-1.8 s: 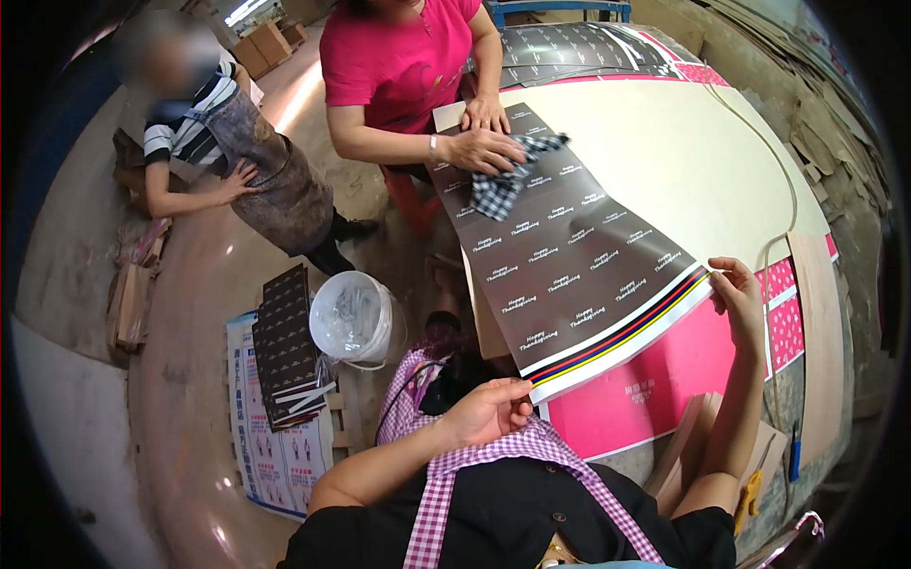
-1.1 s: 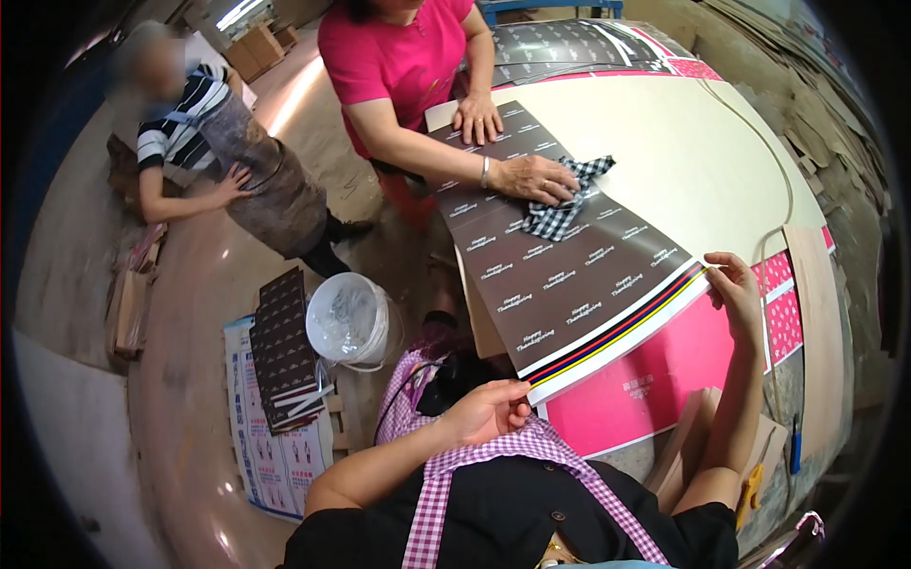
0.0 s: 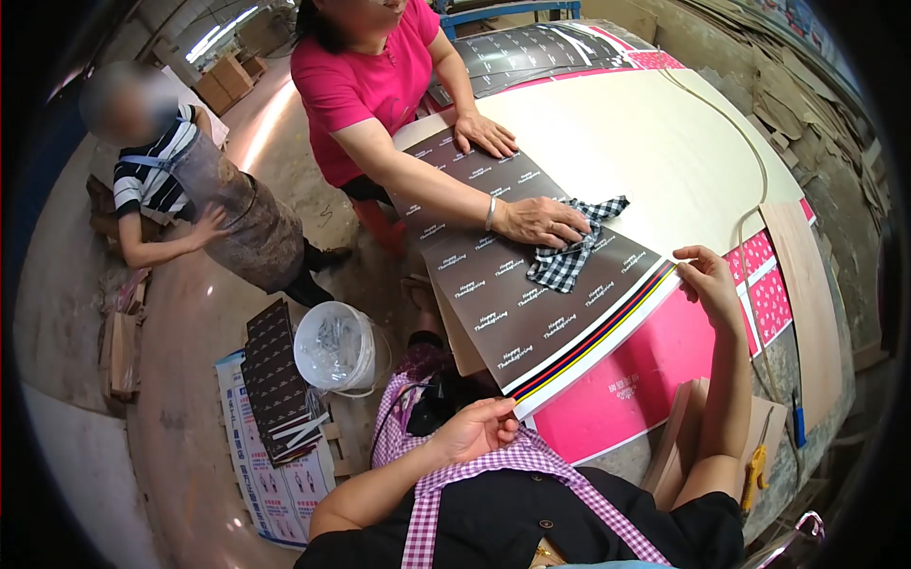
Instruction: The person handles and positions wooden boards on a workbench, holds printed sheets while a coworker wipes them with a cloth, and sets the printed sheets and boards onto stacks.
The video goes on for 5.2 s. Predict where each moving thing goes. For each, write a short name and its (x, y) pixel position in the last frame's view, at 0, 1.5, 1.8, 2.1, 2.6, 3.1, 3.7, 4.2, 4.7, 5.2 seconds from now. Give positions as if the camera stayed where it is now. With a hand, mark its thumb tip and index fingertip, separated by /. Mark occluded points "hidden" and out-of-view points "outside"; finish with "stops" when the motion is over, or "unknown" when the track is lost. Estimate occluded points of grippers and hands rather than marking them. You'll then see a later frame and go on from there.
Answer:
brown printed sheet with striped edge: (520, 263) (535, 264) (531, 264) (501, 269) (512, 271) (511, 267) (516, 271) (507, 261) (492, 278) (508, 261)
right hand: (681, 265)/(676, 258) (668, 288)/(669, 287) (667, 300)/(667, 299) (665, 307)/(665, 304) stops

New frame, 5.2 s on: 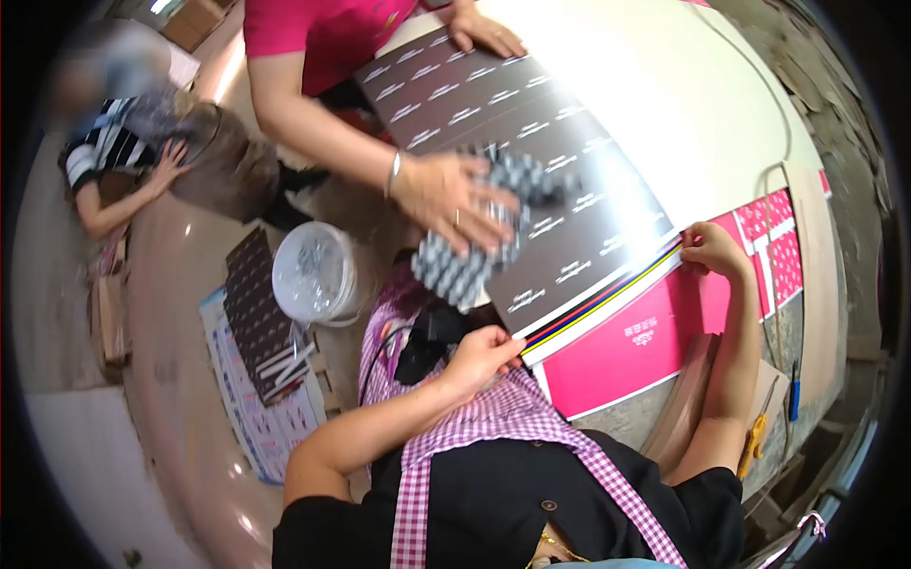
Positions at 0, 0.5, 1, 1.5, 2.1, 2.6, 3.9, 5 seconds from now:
brown printed sheet with striped edge: (527, 178) (549, 174) (553, 172) (533, 138) (533, 138) (551, 124) (528, 126) (497, 143)
left hand: (521, 341)/(518, 350) (515, 366)/(520, 360) (511, 350)/(520, 345) (500, 340)/(507, 334) (473, 334)/(480, 325) (465, 334)/(466, 332) (547, 324)/(547, 257) (493, 387)/(506, 376)
right hand: (685, 254)/(691, 250) (798, 209)/(796, 197) unknown

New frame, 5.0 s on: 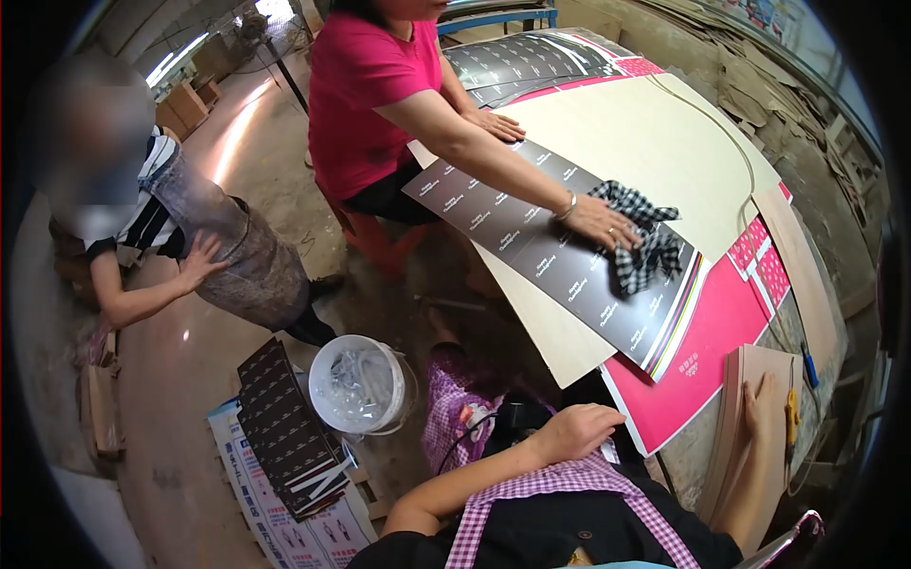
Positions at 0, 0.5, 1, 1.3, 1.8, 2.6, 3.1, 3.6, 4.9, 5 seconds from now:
brown printed sheet with striped edge: (558, 245) (558, 245) (549, 237) (543, 234) (555, 238) (575, 245) stops
thin plywood board: (762, 434) (762, 434) (762, 434) (762, 434) (762, 434) (762, 434) (762, 434) (762, 434) (733, 433) (730, 432)
yellow air blow gun with hose: (793, 413) (793, 413) (793, 413) (793, 413) (793, 413) (793, 413) (793, 413) (775, 418) (758, 517) (746, 533)
left hand: (611, 432)/(622, 418) (412, 268)/(416, 267) (395, 197)/(401, 197) (403, 190)/(407, 190) (402, 198)/(409, 198) (447, 315)/(448, 312) (615, 335)/(618, 330) (702, 429)/(695, 421) (741, 333)/(736, 340) (738, 334)/(733, 341)
right hand: (748, 387)/(769, 370) (740, 398)/(762, 382) (740, 397)/(760, 382) (733, 403)/(757, 382) (742, 402)/(762, 384) (736, 403)/(760, 382) (732, 421)/(754, 404) (772, 424)/(788, 413) (765, 519)/(766, 523) (755, 533)/(756, 536)

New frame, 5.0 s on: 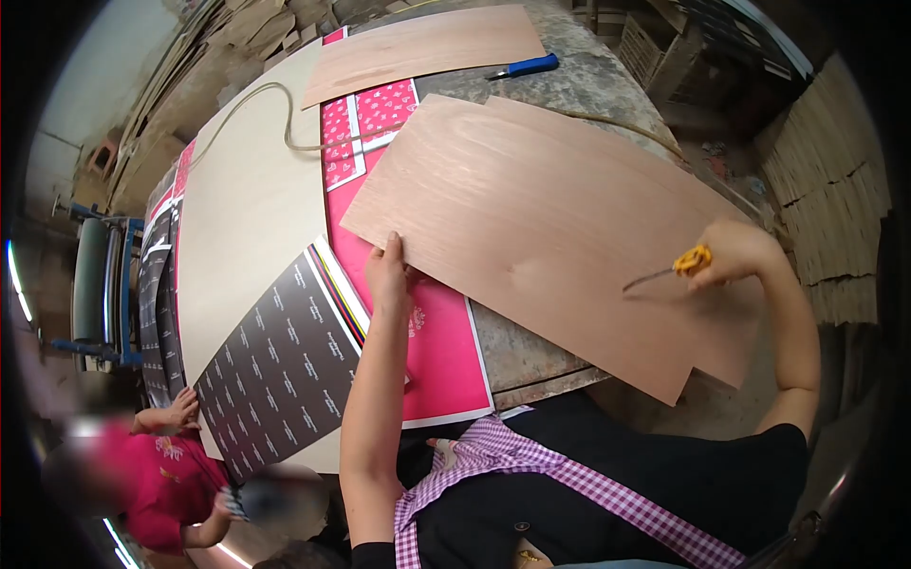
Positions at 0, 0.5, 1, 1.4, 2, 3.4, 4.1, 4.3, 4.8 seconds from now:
thin plywood board: (544, 235) (525, 237) (516, 228) (524, 230) (468, 244) (278, 347) (294, 379) (303, 423) (292, 410)
yellow air blow gun with hose: (695, 260) (703, 197) (606, 277) (532, 172) (615, 182) (447, 154) (395, 251) (395, 251) (491, 162)
left hand: (396, 236)/(405, 240) (423, 261)/(422, 265) (425, 259)/(427, 255) (472, 285)/(477, 272) (378, 301)/(384, 289) (255, 446)/(274, 441) (275, 481)/(279, 474) (274, 496)/(275, 484) (264, 478)/(265, 469)
right hand: (694, 287)/(705, 276) (711, 231)/(725, 228) (611, 304)/(622, 279) (543, 199)/(555, 194) (609, 218)/(616, 212) (449, 155)/(450, 127) (294, 358)/(278, 341) (299, 340)/(293, 323) (491, 150)/(501, 145)

